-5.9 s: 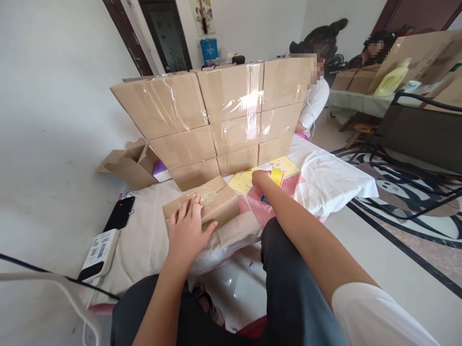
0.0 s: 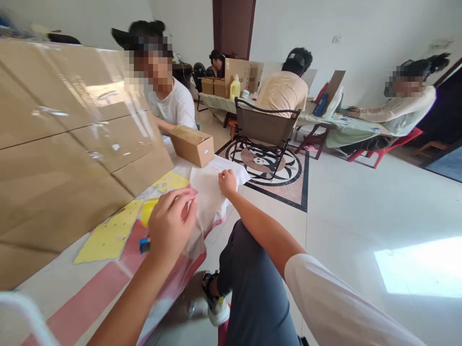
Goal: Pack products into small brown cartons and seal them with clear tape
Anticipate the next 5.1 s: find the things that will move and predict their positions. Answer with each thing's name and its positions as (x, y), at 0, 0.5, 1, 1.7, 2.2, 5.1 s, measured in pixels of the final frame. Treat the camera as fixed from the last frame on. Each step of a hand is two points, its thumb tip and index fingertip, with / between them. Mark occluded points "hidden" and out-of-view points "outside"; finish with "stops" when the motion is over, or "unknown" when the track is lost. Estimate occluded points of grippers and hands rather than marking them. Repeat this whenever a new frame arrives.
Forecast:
right hand: (220, 174)/(220, 178) outside outside outside unknown

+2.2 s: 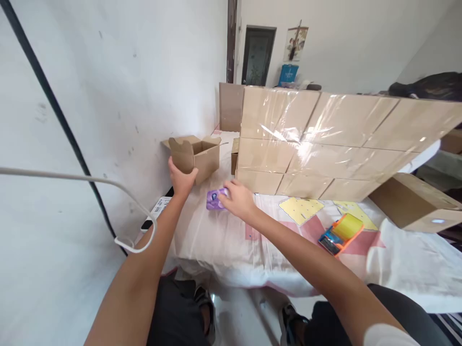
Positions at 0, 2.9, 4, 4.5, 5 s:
small brown carton: (195, 159) (290, 242) (296, 243) (291, 246) (274, 231)
purple tissue pack: (217, 199) (283, 240) (290, 239) (280, 240) (269, 231)
left hand: (195, 170)/(170, 156) (261, 259)/(255, 238) (262, 255)/(261, 240) (254, 248)/(254, 244) (242, 249)/(235, 209)
right hand: (222, 194)/(225, 193) (304, 253)/(308, 260) (312, 247)/(322, 258) (297, 254)/(304, 263) (348, 226)/(334, 223)

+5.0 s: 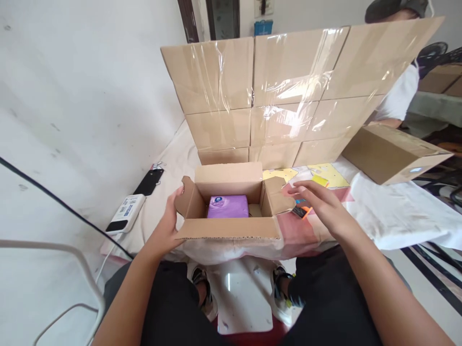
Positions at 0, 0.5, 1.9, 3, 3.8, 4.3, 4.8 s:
small brown carton: (230, 207) (229, 206) (242, 201) (232, 198) stops
orange and blue tape dispenser with yellowish roll: (310, 195) (310, 195) (318, 201) (292, 217) (290, 218) stops
left hand: (199, 231)/(187, 193) (191, 203)/(186, 184) (244, 208)/(246, 187) (281, 239)/(279, 213) (280, 247)/(284, 243) (283, 247)/(279, 246) (289, 259)/(283, 245)
right hand: (299, 186)/(290, 186) (273, 200)/(258, 194) (327, 184)/(322, 189) (288, 203)/(283, 213) unknown

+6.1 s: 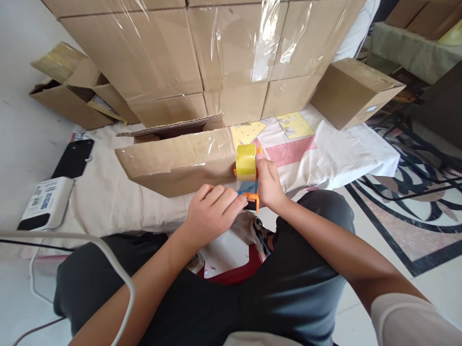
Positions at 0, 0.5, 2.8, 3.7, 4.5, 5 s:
orange and blue tape dispenser with yellowish roll: (248, 174) (247, 175) (252, 153) (249, 146) hidden hidden
left hand: (243, 202)/(239, 202) (240, 199)/(241, 194) (237, 196)/(243, 188) (244, 190)/(242, 196) (238, 193)/(233, 180) (235, 194)/(239, 182)
right hand: (258, 151)/(255, 175) (257, 150)/(248, 174) (271, 126)/(253, 143) (267, 121)/(257, 151) unknown

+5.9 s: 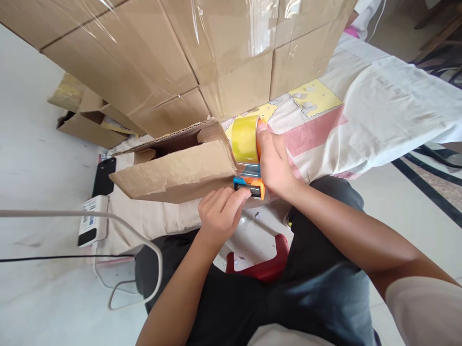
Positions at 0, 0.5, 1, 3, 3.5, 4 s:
orange and blue tape dispenser with yellowish roll: (248, 156) (244, 160) (240, 161) hidden (272, 138) (276, 130)
left hand: (242, 195)/(249, 194) (243, 192)/(244, 185) (238, 192)/(239, 192) (273, 216)/(269, 204) (261, 199)/(258, 205) (251, 200)/(252, 205)
right hand: (260, 120)/(256, 153) (258, 129)/(256, 162) (255, 137)/(262, 166) unknown

